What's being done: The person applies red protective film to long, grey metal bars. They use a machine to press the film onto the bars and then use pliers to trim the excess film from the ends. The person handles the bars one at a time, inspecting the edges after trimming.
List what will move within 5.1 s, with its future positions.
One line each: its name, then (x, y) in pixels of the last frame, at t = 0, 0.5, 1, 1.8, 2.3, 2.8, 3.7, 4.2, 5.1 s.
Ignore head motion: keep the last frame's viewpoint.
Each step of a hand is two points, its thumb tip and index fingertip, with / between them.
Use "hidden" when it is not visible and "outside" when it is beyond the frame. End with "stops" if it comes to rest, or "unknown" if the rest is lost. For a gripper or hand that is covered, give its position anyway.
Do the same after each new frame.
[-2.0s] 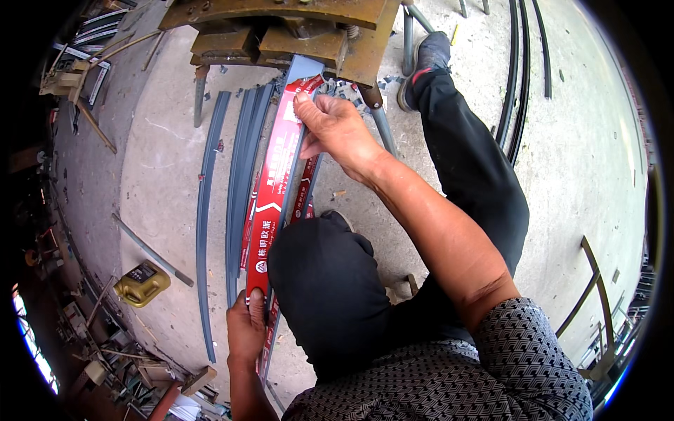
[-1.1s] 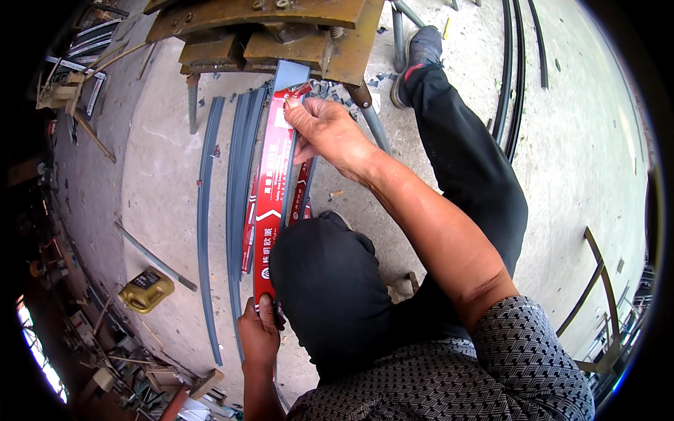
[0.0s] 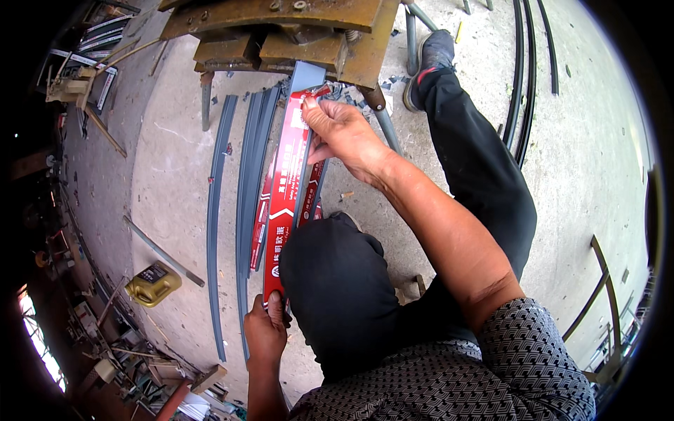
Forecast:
left hand: (276, 291)/(277, 305) (276, 299)/(279, 314) (274, 303)/(277, 318) (280, 302)/(283, 319) (278, 304)/(282, 318) (277, 303)/(280, 314) (276, 301)/(281, 312) (277, 304)/(283, 321) (275, 303)/(284, 317)
right hand: (301, 104)/(296, 125) (303, 104)/(298, 123) (303, 103)/(295, 123) (305, 99)/(299, 124) (293, 88)/(296, 113) (312, 87)/(335, 89) (297, 85)/(320, 106) (307, 66)/(295, 100) (303, 69)/(294, 101)

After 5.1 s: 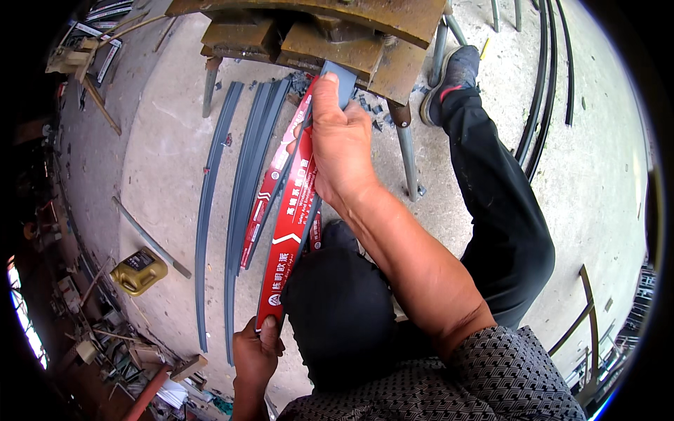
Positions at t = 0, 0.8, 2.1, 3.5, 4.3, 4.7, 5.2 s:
left hand: (269, 315)/(276, 327) (265, 311)/(264, 326) (249, 314)/(255, 332) (267, 315)/(275, 330) (264, 314)/(270, 327) (258, 329)/(273, 331) (256, 337)/(263, 362)
right hand: (329, 70)/(312, 104) (297, 94)/(297, 108) (297, 91)/(293, 103) (300, 94)/(299, 119) (298, 98)/(294, 112) (300, 96)/(295, 110) (304, 82)/(298, 107)

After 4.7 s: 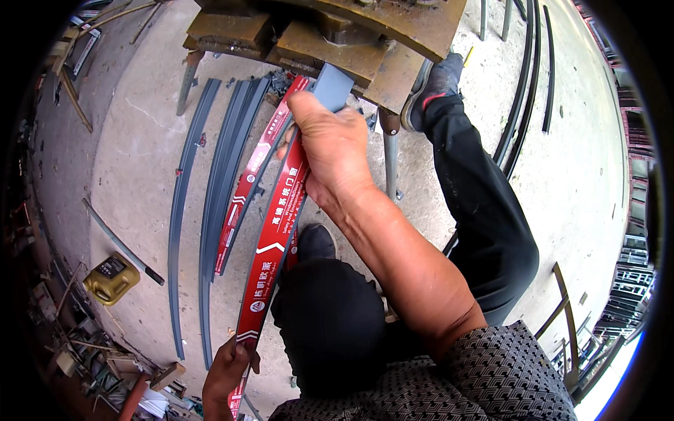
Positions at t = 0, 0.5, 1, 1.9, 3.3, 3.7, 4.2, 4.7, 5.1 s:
long grey metal bar with red protective film: (279, 218) (279, 222) (278, 227) (315, 232) (339, 215) (364, 233) (358, 233) (291, 222) (252, 224)
left hand: (243, 341)/(256, 341) (242, 349)/(249, 373) (249, 348)/(255, 370) (258, 353)/(263, 368) (245, 359)/(256, 357) (268, 373)/(274, 385) (267, 385)/(272, 381) (243, 324)/(252, 345) (243, 334)/(252, 357)
right hand: (292, 99)/(285, 113) (298, 84)/(288, 111) (277, 141)/(269, 143) (288, 138)/(296, 153) (316, 133)/(339, 137) (316, 128)/(329, 134) (293, 134)/(304, 140) (350, 133)/(359, 129) (338, 97)/(312, 131)

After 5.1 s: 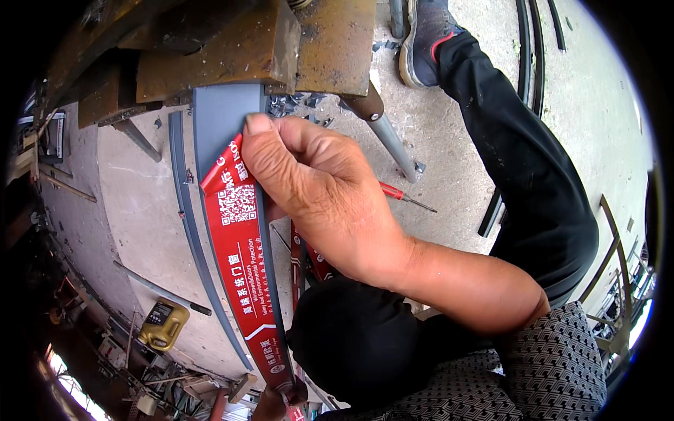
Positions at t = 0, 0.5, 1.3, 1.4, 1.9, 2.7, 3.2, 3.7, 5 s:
long grey metal bar with red protective film: (245, 279) (234, 284) (267, 276) (271, 275) (275, 280) (274, 277) (271, 271) (271, 283) (277, 276)
left hand: (284, 364)/(301, 378) (283, 376)/(298, 393) (284, 378)/(299, 399) (283, 381)/(300, 401) (281, 387)/(302, 408) (270, 383)/(298, 396) (275, 372)/(298, 387) (286, 394)/(299, 397) (275, 372)/(300, 392)
right hand: (249, 120)/(244, 180) (230, 121)/(232, 171) (193, 141)/(208, 167) (191, 146)/(210, 168) (191, 136)/(203, 164) (189, 134)/(214, 172) (190, 132)/(212, 164) (184, 139)/(211, 171) (188, 133)/(214, 166)

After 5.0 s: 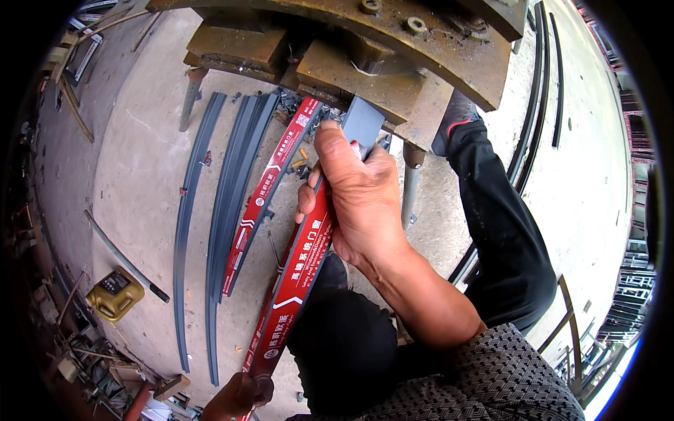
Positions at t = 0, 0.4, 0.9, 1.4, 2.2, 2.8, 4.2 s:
long grey metal bar with red protective film: (302, 265) (304, 259) (303, 259) (293, 258) (290, 286) (323, 308) (308, 301)
left hand: (248, 368)/(262, 397) (260, 361)/(263, 392) (253, 367)/(266, 385) (249, 352)/(266, 372) (268, 367)/(255, 364) (284, 388)/(258, 387) (283, 388)/(259, 388)
right hand: (327, 118)/(317, 152) (327, 113)/(320, 156) (328, 118)/(321, 145) (303, 150)/(315, 157) (316, 257)/(286, 227) (383, 370)/(319, 368) (381, 377)/(316, 380)

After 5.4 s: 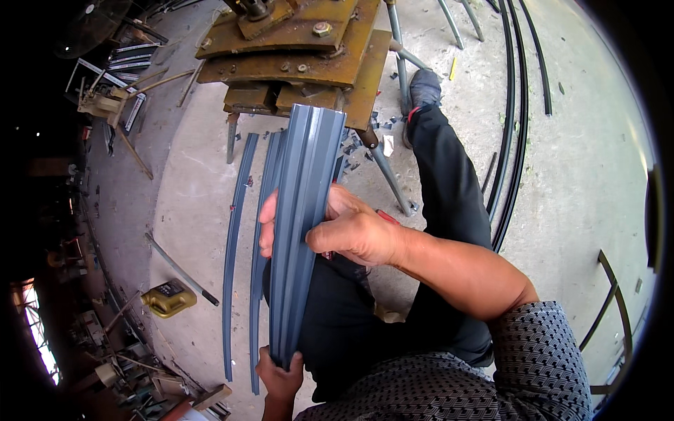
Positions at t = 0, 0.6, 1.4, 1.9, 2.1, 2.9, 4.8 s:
long grey metal bar with red protective film: (296, 242) (293, 242) (301, 244) (302, 243) (302, 243) (303, 239) (309, 237)
left hand: (299, 352)/(280, 351) (300, 351)/(273, 340) (297, 353)/(280, 353) (297, 353)/(280, 354) (299, 353)/(280, 352) (302, 353)/(276, 344) (306, 352)/(277, 337)
right hand: (310, 246)/(266, 218) (310, 245)/(270, 215) (319, 244)/(271, 225) (319, 245)/(274, 225) (320, 244)/(275, 227) (320, 242)/(273, 220) (321, 238)/(279, 213)

